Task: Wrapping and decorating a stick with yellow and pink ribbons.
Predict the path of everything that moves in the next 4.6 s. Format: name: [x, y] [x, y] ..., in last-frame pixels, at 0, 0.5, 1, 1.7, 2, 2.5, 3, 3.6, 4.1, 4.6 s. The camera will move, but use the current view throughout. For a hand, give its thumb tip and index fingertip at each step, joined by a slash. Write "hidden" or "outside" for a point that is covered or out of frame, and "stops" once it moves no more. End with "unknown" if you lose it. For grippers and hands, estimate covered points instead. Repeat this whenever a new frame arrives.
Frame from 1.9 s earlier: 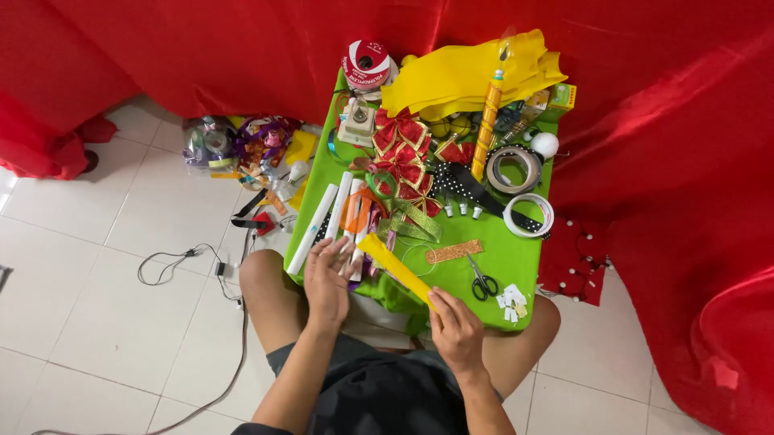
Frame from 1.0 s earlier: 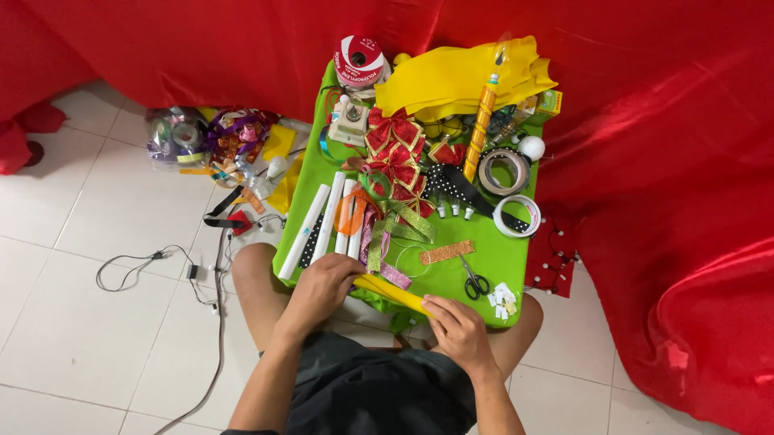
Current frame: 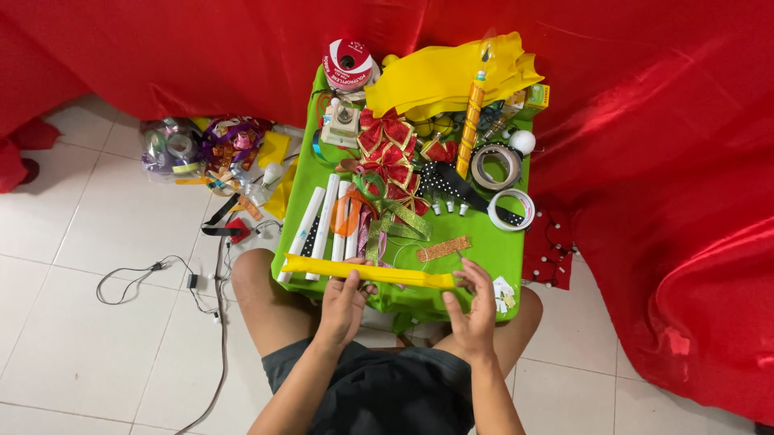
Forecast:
yellow fabric-wrapped stick: [369, 273] [388, 281] [421, 277] [452, 313] [433, 320] [401, 289] [401, 283] [405, 283] stops
left hand: [355, 270]/[364, 259] [373, 289]/[375, 269] [394, 282]/[393, 264] [398, 305]/[402, 290] [410, 291]/[410, 276] [371, 263]/[360, 260] [383, 262]/[372, 248] [381, 258]/[372, 254] [362, 256]/[359, 248] [364, 259]/[364, 253]
right hand: [445, 292]/[462, 265] [427, 308]/[433, 280] [461, 281]/[454, 270] [467, 275]/[450, 269] [434, 290]/[415, 290] [417, 313]/[406, 291] [414, 313]/[407, 285] [413, 305]/[406, 278] stops

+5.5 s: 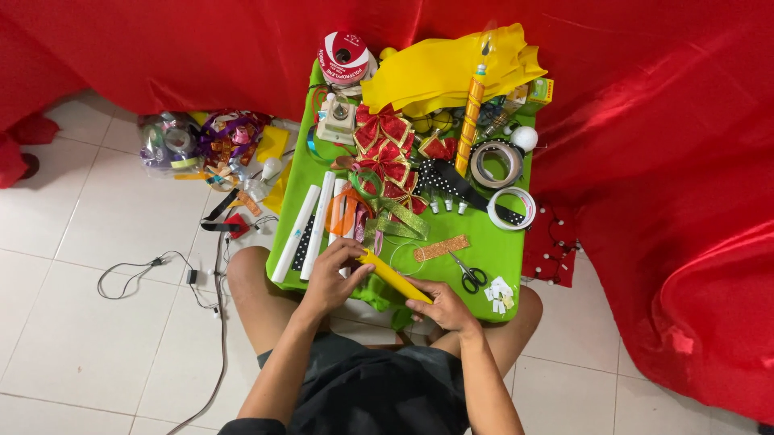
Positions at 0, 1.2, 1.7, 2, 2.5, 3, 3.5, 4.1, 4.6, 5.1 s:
yellow fabric-wrapped stick: [403, 285] [406, 282] [404, 285] [396, 290] [396, 288] [396, 293] [396, 289] [424, 260] [428, 290] [400, 296]
left hand: [373, 266]/[367, 257] [379, 256]/[372, 251] [385, 270]/[370, 278] [367, 283]/[354, 282] [357, 275]/[352, 268] [362, 288]/[358, 286] [360, 281]/[353, 257] [378, 295]/[369, 280] [397, 304]/[398, 299] [395, 302]/[388, 280]
right hand: [408, 303]/[401, 277] [410, 301]/[405, 274] [410, 305]/[403, 279] [404, 308]/[395, 283] [408, 307]/[399, 283] [409, 310]/[399, 286] [408, 308]/[400, 284] [470, 294]/[442, 255] [412, 303]/[409, 286] [395, 317]/[391, 305]

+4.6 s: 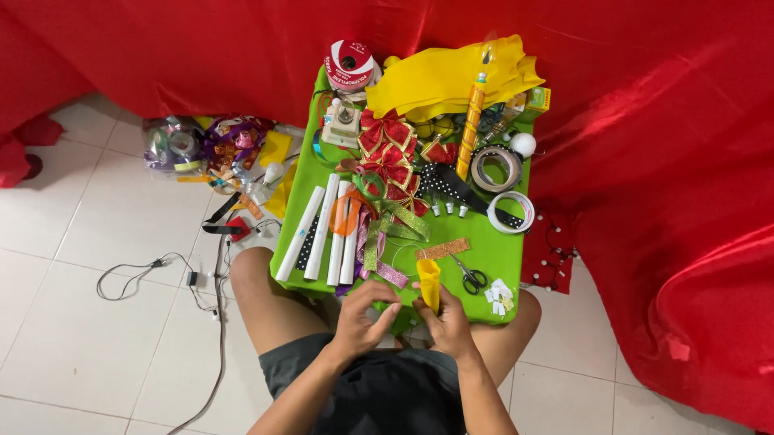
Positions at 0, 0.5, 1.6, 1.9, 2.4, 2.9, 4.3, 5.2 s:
yellow fabric-wrapped stick: [431, 291] [404, 296] [409, 292] [390, 302] [388, 312] [384, 313] [371, 307] [369, 305]
left hand: [402, 304]/[402, 299] [400, 301]/[393, 279] [407, 307]/[390, 287] [405, 315]/[406, 301] [391, 317]/[403, 296] [395, 315]/[403, 297] [408, 325]/[405, 294] [385, 307]/[396, 288]
right hand: [415, 304]/[413, 287] [398, 318]/[394, 306] [401, 314]/[400, 293] [392, 326]/[410, 284] [437, 344]/[452, 317] [435, 332]/[447, 327] [429, 315]/[431, 308] [459, 313]/[462, 307]

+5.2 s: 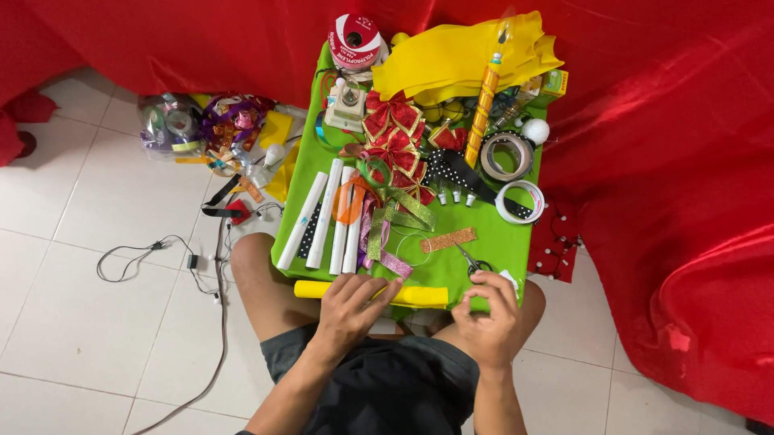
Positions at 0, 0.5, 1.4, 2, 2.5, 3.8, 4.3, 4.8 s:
right hand: [463, 302]/[466, 297] [482, 292]/[481, 286] [522, 294]/[537, 277] [524, 292]/[536, 275] [515, 295]/[530, 280] [522, 291]/[521, 280] [521, 288]/[523, 279] [513, 294]/[524, 282]

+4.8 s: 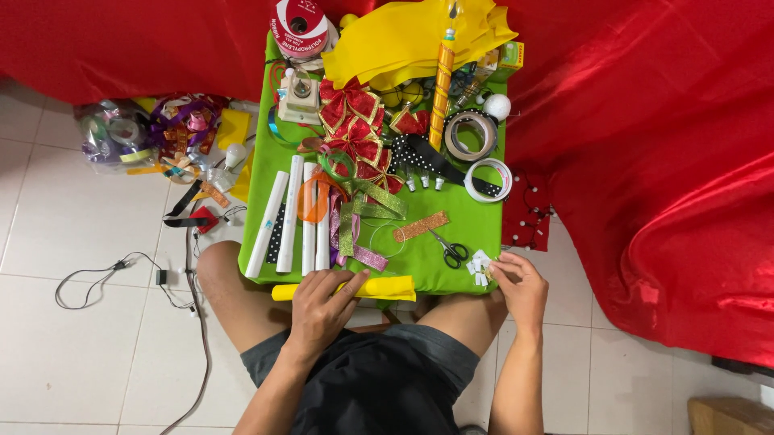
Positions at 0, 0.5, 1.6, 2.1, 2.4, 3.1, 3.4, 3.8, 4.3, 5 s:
yellow fabric-wrapped stick: [343, 290] [345, 290] [343, 290] [349, 290] [369, 287] [373, 290] [374, 298] [370, 307] [374, 309] [391, 277]
left hand: [358, 282]/[367, 274] [359, 281]/[366, 274] [356, 281]/[365, 274] [360, 284]/[367, 273] [384, 290]/[380, 277] [358, 281]/[348, 268] [354, 290]/[338, 271] [350, 313]/[333, 302] [345, 306]/[343, 304] [372, 294]/[366, 274]
right hand: [490, 270]/[500, 257] [495, 273]/[499, 257] [491, 270]/[498, 257] [491, 264]/[493, 256] [392, 317]/[394, 281] [375, 323]/[370, 312] [380, 324]/[375, 309] [392, 329]/[384, 314] [396, 332]/[386, 320] [401, 309]/[394, 296]

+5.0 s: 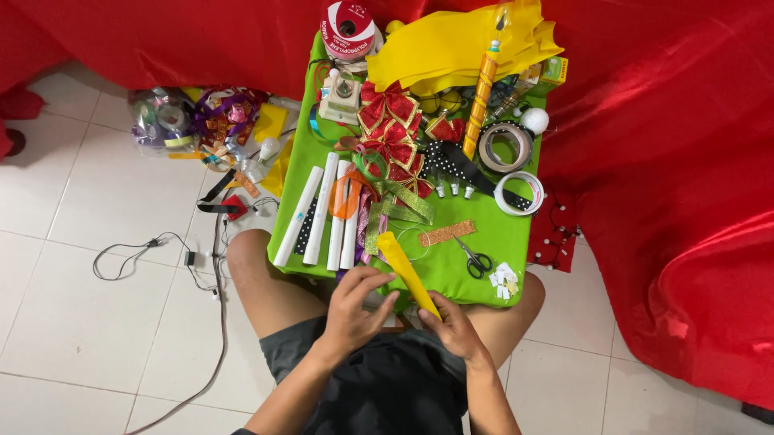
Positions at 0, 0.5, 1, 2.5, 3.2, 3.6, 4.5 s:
yellow fabric-wrapped stick: [412, 282] [408, 282] [415, 288] [412, 294] [415, 305] [410, 308] [430, 333]
left hand: [395, 296]/[392, 276] [401, 289]/[389, 264] [406, 295]/[398, 267] [391, 281]/[382, 271] [397, 303]/[388, 298] [396, 314]/[378, 299] [399, 331]/[394, 322]
right hand: [421, 314]/[413, 301] [413, 315]/[407, 300] [418, 316]/[413, 301] [412, 315]/[413, 295] [416, 325]/[413, 304] [413, 327]/[410, 307] [445, 340]/[427, 338]

